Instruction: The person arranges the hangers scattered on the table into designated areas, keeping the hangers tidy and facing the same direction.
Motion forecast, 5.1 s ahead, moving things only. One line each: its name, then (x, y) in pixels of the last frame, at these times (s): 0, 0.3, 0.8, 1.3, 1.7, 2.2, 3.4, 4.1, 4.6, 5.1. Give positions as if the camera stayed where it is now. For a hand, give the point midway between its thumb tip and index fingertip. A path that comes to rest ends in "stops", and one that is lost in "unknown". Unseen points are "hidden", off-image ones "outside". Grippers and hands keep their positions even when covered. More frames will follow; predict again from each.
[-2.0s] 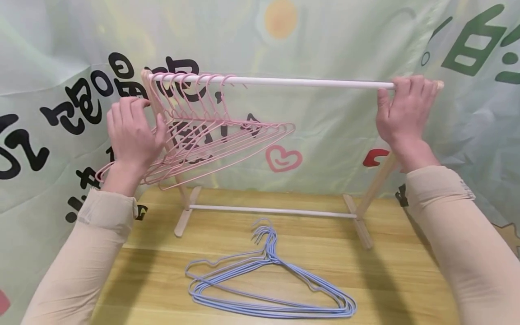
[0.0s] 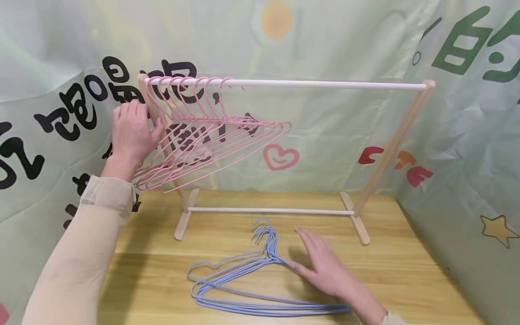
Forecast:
blue wire hanger with notched shoulders: (268, 280) (268, 280) (267, 278) (267, 282) (263, 286) (260, 288) (268, 268) (280, 244) (302, 220) (334, 193)
right hand: (298, 247) (293, 277) (291, 289) (293, 290) (292, 294) (291, 296) (294, 275) (309, 257) (329, 235) (362, 207)

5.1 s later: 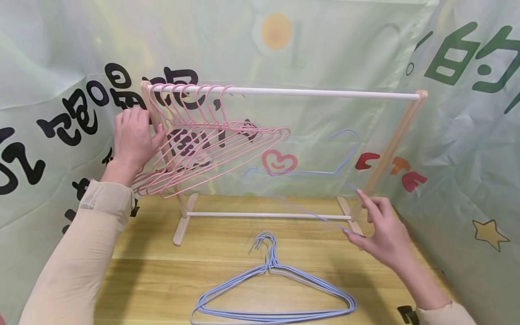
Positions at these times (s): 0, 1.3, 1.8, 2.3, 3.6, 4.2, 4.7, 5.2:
blue wire hanger with notched shoulders: (331, 197) (392, 157) stops
right hand: (359, 211) (413, 171) (412, 174) (416, 175) (358, 213) (311, 259) (297, 291) (295, 300)

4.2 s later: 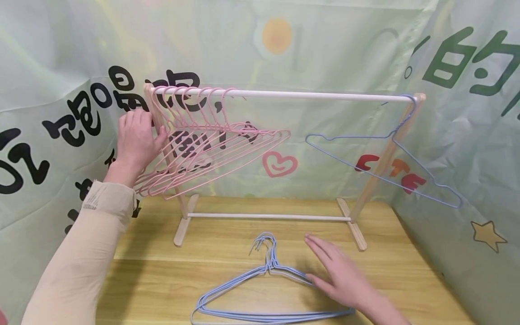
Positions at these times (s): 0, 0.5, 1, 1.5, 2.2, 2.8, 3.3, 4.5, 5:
light blue wire hanger: hidden hidden hidden (271, 293) (270, 291) (272, 279) (281, 260) (328, 216) (349, 192)
right hand: (311, 259) (297, 292) (295, 301) (295, 302) (296, 300) (302, 286) (307, 270) (354, 233) (377, 210)

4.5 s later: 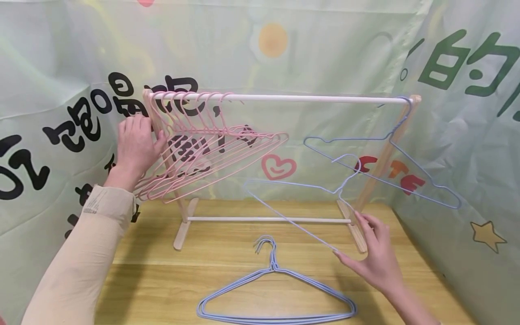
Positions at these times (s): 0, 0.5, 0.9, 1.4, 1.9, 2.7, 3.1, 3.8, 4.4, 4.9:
light blue wire hanger: (327, 218) (347, 193) (368, 172) (375, 155) (373, 162) stops
right hand: (353, 234) (375, 211) (388, 187) (395, 168) (393, 173) (395, 176) (390, 175) (372, 193) (333, 228) (312, 257)

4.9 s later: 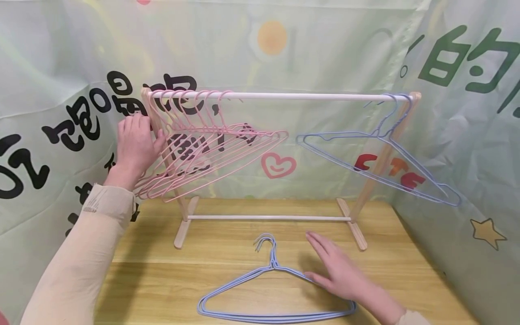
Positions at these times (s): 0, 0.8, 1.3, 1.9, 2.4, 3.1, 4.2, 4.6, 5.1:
light blue wire hanger: hidden hidden (274, 292) (274, 289) (275, 281) (286, 260) (331, 209) (348, 189) (365, 162)
right hand: (311, 255) (298, 293) (296, 296) (299, 294) (303, 286) (313, 268) (356, 222) (375, 199) (384, 173)

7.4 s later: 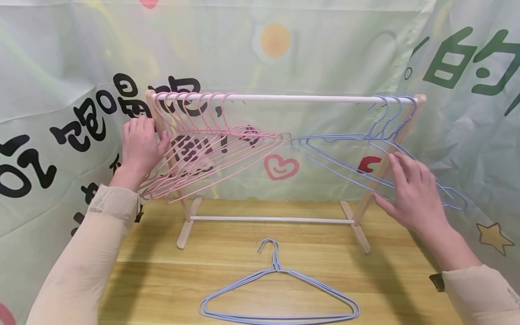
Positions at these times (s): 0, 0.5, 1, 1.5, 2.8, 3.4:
right hand: (387, 175) (364, 196) (323, 233) (302, 269) (298, 299) (300, 297)

